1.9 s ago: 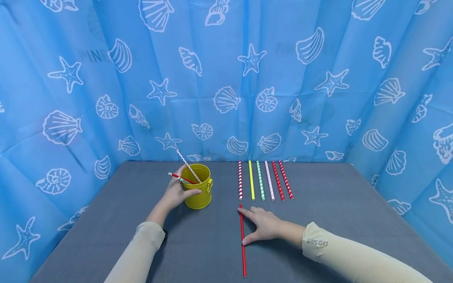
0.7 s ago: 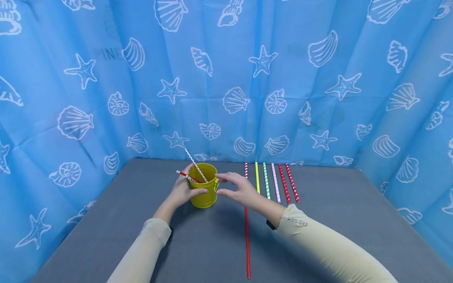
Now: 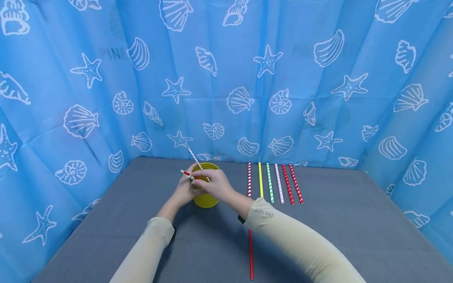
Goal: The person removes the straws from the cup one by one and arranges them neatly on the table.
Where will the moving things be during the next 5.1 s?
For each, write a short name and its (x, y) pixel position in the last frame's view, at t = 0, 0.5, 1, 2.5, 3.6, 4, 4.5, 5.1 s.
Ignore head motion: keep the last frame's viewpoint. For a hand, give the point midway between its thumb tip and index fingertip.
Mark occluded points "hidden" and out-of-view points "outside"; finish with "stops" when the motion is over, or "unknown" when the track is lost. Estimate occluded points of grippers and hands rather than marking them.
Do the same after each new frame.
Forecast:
dark green and white striped straw: (195, 180) (202, 179) (212, 170) (252, 177) (268, 228) (268, 240) (269, 249) (267, 246)
right hand: (196, 179) (201, 176) (218, 160) (260, 156) (270, 202) (267, 216) (266, 221) (268, 230)

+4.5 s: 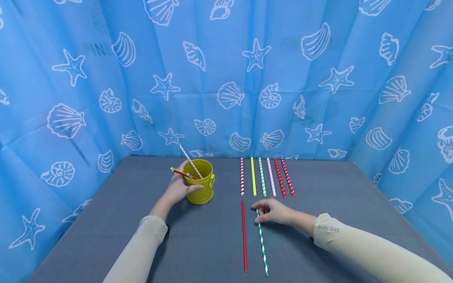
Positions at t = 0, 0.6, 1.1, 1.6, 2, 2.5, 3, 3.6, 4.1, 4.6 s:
light green and white striped straw: (187, 175) (187, 175) (187, 175) (187, 175) (187, 175) (187, 175) (188, 176) (199, 169) (222, 155) (239, 167)
right hand: (258, 214) (261, 223) (261, 220) (249, 198) (223, 182) (198, 177) (192, 178) (204, 169) (232, 142) (248, 148)

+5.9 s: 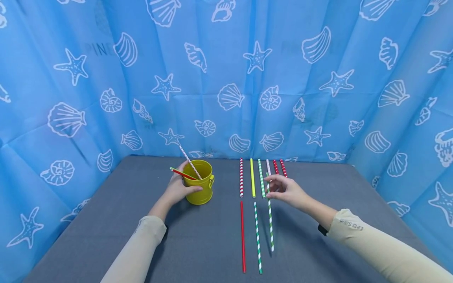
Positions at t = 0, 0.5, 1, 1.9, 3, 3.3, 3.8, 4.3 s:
light green and white striped straw: (270, 213) (273, 229) (273, 238) stops
right hand: (270, 189) (271, 203) (269, 214) (272, 226) (252, 197) (224, 185) (191, 176) (186, 176)

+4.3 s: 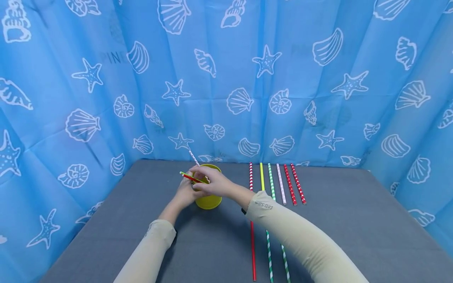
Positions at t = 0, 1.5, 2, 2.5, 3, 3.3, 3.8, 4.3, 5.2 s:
solid red straw: (195, 179) (233, 152) (259, 165) (280, 194) (293, 222) (294, 230) (295, 250) (294, 247) (294, 245)
right hand: (195, 179) (243, 140) (266, 146) (281, 172) (293, 195) (293, 202) (290, 220) (292, 222) (293, 228)

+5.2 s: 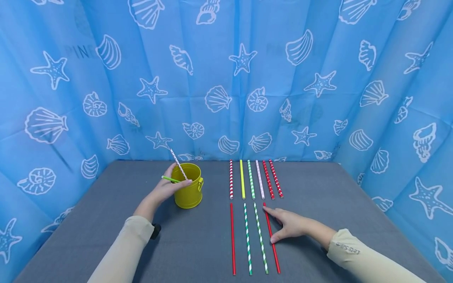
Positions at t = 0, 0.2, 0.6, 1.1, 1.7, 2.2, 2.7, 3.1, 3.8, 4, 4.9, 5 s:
white straw with small red pattern: (180, 165) (180, 165) (180, 165) (180, 165) (180, 165) (180, 165) (180, 165) (180, 165) (197, 151) (204, 141) (254, 179) (259, 186)
right hand: (271, 222) (271, 221) (271, 221) (272, 218) (244, 181) (198, 154) (180, 152) (176, 151) (201, 126) (213, 112) (251, 145) (255, 152)

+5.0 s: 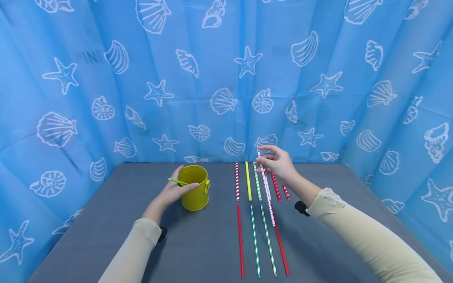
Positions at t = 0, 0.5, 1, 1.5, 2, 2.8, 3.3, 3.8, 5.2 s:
white straw with small red pattern: (266, 188) (278, 202) (295, 220) (294, 230) (296, 239) (290, 238) stops
right hand: (261, 153) (275, 173) (286, 192) (287, 203) (286, 212) (287, 223) (288, 222) (288, 223) (239, 183)

